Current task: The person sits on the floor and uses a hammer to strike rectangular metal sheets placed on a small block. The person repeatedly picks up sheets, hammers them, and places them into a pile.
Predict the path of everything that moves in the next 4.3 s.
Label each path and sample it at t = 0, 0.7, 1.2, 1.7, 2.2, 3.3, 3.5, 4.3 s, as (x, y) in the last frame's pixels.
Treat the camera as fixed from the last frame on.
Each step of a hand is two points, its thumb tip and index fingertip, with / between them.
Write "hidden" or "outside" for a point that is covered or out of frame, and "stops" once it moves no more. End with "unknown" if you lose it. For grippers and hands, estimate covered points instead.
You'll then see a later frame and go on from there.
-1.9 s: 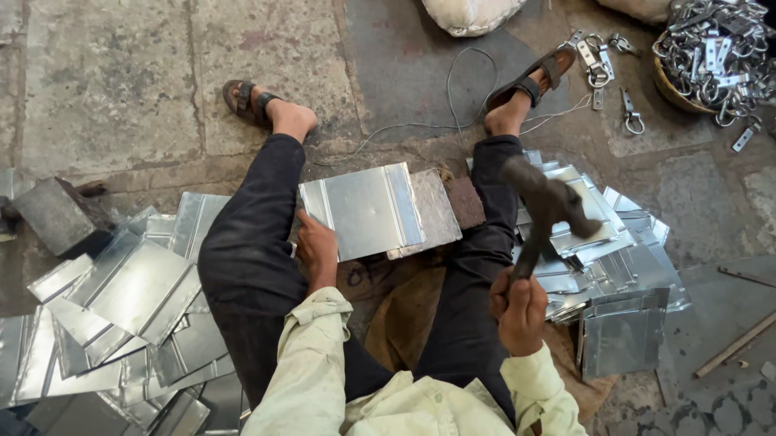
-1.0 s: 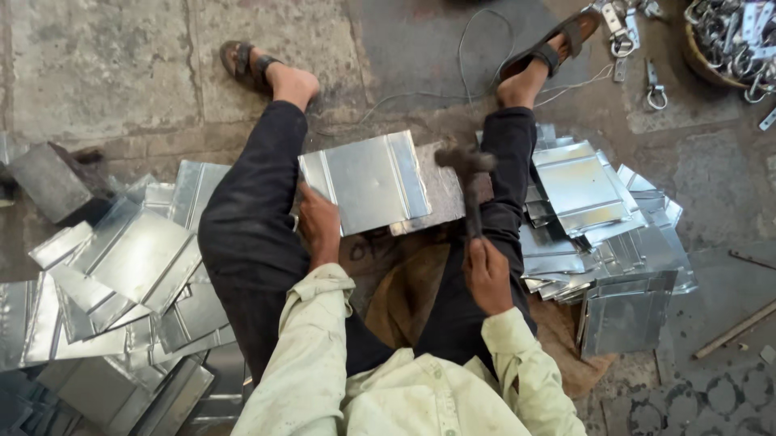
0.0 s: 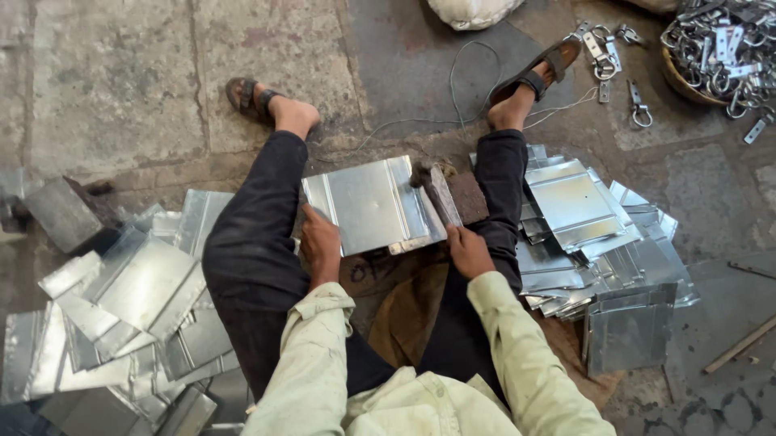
hammer: (436, 202) (451, 207) (467, 232) (468, 229) (470, 228) (443, 216) (443, 218) (433, 228)
rectangular ribbed metal sheet: (365, 205) (371, 225) (363, 193) (383, 206) (395, 201) (366, 188) stops
left hand: (324, 222)/(307, 208) (321, 227)/(310, 216) (339, 227)/(327, 225) (388, 247)/(383, 245) (392, 236)/(383, 229) (362, 194)/(329, 207) (363, 195)/(335, 210) (327, 139)/(297, 152)
right hand: (450, 229)/(451, 241) (462, 229)/(459, 244) (477, 249)/(464, 271) (474, 250)/(465, 270) (463, 250)/(462, 265) (445, 253)/(456, 250) (445, 255)/(454, 251) (434, 253)/(446, 248)

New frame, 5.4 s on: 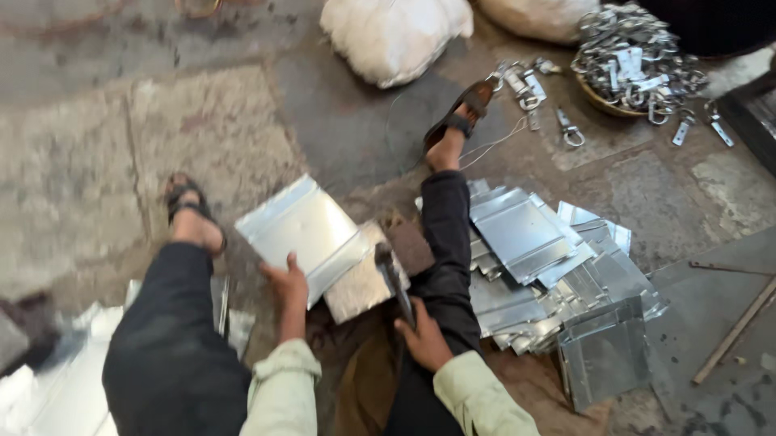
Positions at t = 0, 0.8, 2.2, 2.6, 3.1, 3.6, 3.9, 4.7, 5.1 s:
hammer: (396, 285) (408, 274) (450, 239) (359, 303) (530, 368) (508, 290) (386, 312) (357, 302) (417, 292)
rectangular ribbed metal sheet: (306, 240) (319, 238) (325, 235) (320, 231) (323, 237) (328, 236) (324, 241) (323, 233) (320, 240)
left hand: (293, 254)/(260, 265) (305, 254)/(282, 256) (312, 250)/(288, 251) (311, 251)/(286, 251) (310, 251)/(290, 252) (314, 252)/(290, 255) (311, 255)/(294, 257) (308, 256)/(292, 255) (302, 261)/(288, 260)
right hand: (399, 322)/(408, 303) (425, 311)/(410, 321) (456, 302)/(443, 317) (393, 328)/(396, 330) (489, 354)/(476, 328) (468, 330)/(457, 320) (384, 346)/(388, 349) (378, 336)/(384, 356) (405, 328)/(402, 332)

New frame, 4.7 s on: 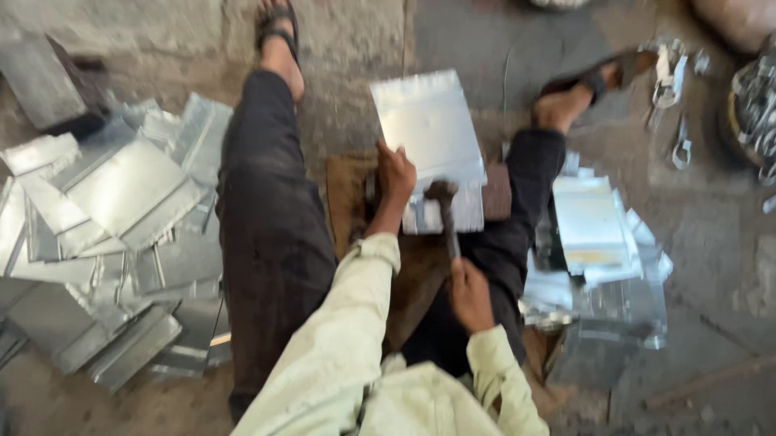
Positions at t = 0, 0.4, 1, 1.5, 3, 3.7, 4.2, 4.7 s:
hammer: (447, 222) (523, 241) (491, 216) (488, 211) (484, 222) (517, 258) (637, 384) (591, 431)
rectangular ribbed metal sheet: (427, 133) (423, 139) (427, 133) (428, 133) (412, 168) (409, 183) (414, 183) (425, 173)
left hand: (402, 151)/(385, 142) (397, 153)/(380, 145) (401, 149)/(382, 140) (402, 149)/(383, 140) (409, 205)/(372, 180) (401, 204)/(368, 185) (394, 191)/(379, 177) (538, 114)/(524, 102)
right hand: (457, 263)/(451, 282) (497, 270)/(483, 270) (488, 246)/(477, 264) (499, 239)/(489, 257) (475, 251)/(492, 236) (500, 294)/(527, 277) (547, 433)/(609, 403) outside/(611, 419)

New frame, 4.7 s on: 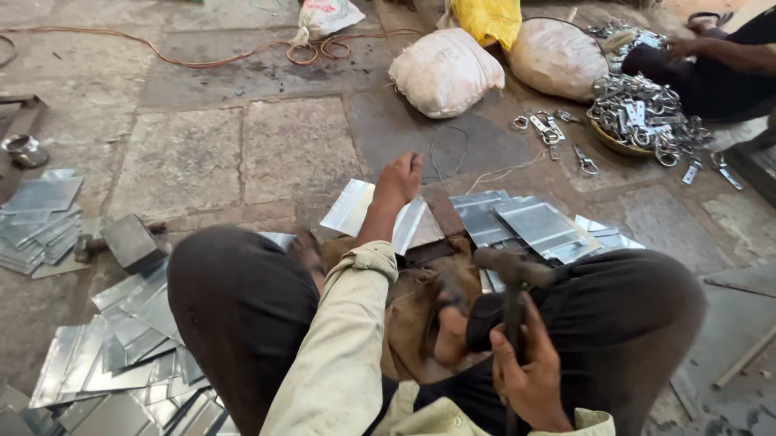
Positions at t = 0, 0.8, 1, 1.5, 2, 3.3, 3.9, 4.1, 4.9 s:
hammer: (513, 303) (472, 245) (484, 238) (453, 262) (435, 248) (457, 239) (441, 259) (453, 262) (437, 254)
rectangular ribbed metal sheet: (372, 216) (385, 250) (368, 246) (372, 261) stops
left hand: (418, 158)/(413, 160) (369, 263)/(371, 226) (384, 276)/(401, 234) (398, 296)/(401, 247) (402, 298)/(398, 243) (406, 294)/(395, 240) (407, 289)/(395, 238) (410, 284)/(393, 237) (414, 278)/(397, 239)
right hand: (496, 337)/(523, 291) (467, 256)/(476, 240) (474, 250)/(487, 235) (450, 274)/(457, 263) (437, 256)/(443, 244) (447, 260)/(452, 265) (441, 267)/(449, 272) (449, 272)/(455, 274) (439, 262)/(448, 267)

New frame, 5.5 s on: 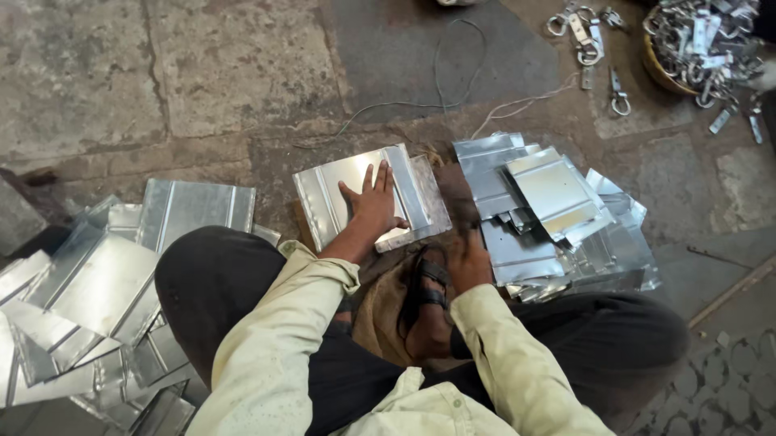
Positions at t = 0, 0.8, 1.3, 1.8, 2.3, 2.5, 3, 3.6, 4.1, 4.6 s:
hammer: (458, 212) (453, 227) (448, 222) (476, 229) (448, 221) (446, 220) (441, 220) (465, 202) (452, 167) (437, 192)
rectangular ribbed metal sheet: (360, 200) (361, 199) (363, 173) (385, 228) (375, 207) (374, 209) (366, 219) (359, 212) stops
left hand: (408, 230)/(387, 170) (410, 228)/(393, 165) (378, 164)/(367, 140) (407, 260)/(426, 232) (413, 230)/(408, 182) (391, 194)/(365, 140) (348, 223)/(287, 204) (343, 217)/(295, 203) (345, 215)/(299, 203) (343, 210)/(298, 202)
right hand: (456, 236)/(461, 235) (453, 241)/(457, 246) (446, 236)/(443, 247) (486, 230)/(461, 245) (450, 230)/(447, 239) (446, 232)/(442, 241) (441, 232)/(437, 243) (464, 220)/(458, 223) (444, 190)/(442, 194) (443, 201)/(447, 206)

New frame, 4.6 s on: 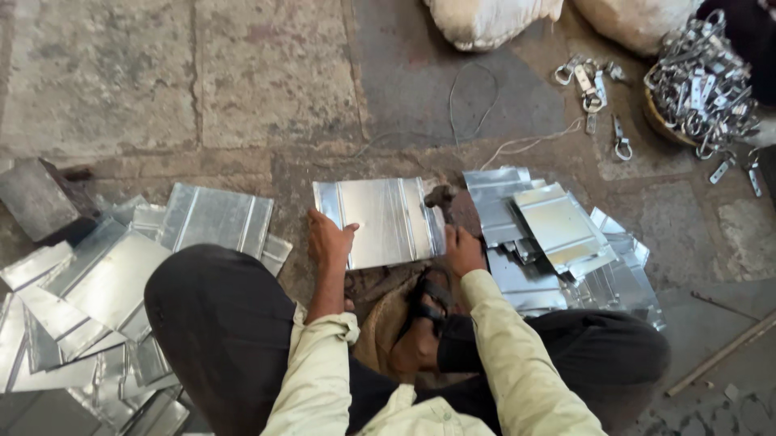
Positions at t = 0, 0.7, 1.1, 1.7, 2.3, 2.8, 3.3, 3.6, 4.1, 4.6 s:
hammer: (446, 214) (451, 202) (482, 202) (485, 221) (446, 222) (445, 240) (467, 231) (485, 226) (480, 222) (485, 218)
rectangular ribbed metal sheet: (375, 223) (377, 218) (375, 214) (378, 216) (377, 217) (373, 212) (376, 205) (376, 208) (399, 220) (390, 210)
left hand: (357, 224)/(317, 213) (358, 219)/(319, 209) (356, 214)/(318, 206) (356, 215)/(322, 210) (355, 217)/(320, 210) (349, 214)/(306, 207) (347, 209)/(304, 202) (349, 212)/(312, 209) (364, 209)/(332, 189) (369, 200)/(341, 199)
right hand: (451, 223)/(455, 229) (448, 221)/(452, 230) (473, 226)/(470, 232) (474, 248)/(465, 257) (459, 246)/(454, 266) (462, 271)/(459, 290) (474, 265)/(469, 287) (479, 261)/(471, 275) (482, 252)/(470, 273) (486, 250)/(473, 269)

